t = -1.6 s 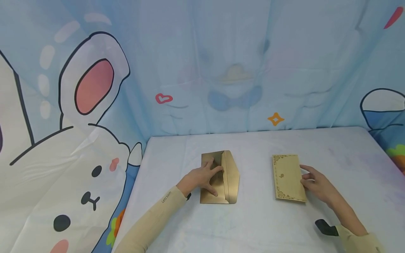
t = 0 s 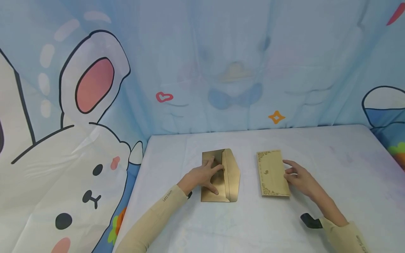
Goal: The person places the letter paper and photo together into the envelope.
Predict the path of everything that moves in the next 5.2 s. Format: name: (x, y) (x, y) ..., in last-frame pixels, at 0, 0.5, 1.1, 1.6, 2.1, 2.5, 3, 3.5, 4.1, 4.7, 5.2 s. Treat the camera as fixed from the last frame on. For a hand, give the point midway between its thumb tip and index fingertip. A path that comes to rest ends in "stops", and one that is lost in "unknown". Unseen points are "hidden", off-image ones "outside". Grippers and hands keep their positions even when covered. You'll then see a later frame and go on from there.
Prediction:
folded tan letter paper with photo: (273, 174) (269, 173) (261, 172) (255, 173) (250, 173) (246, 173) (241, 174) (236, 173) (235, 173) (234, 173) (232, 176)
right hand: (293, 166) (288, 165) (280, 165) (274, 165) (268, 165) (264, 165) (259, 164) (254, 165) (255, 165) (253, 165) (249, 169)

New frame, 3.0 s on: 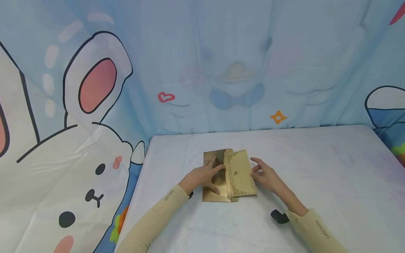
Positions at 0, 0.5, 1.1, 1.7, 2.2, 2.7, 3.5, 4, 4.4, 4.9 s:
folded tan letter paper with photo: (242, 174) (238, 173) (237, 173) (235, 173) (234, 176) (232, 177) (228, 176) (226, 176) (226, 174) hidden
right hand: (260, 164) (256, 165) (257, 165) (254, 165) (250, 169) (247, 172) (241, 173) (239, 173) stops

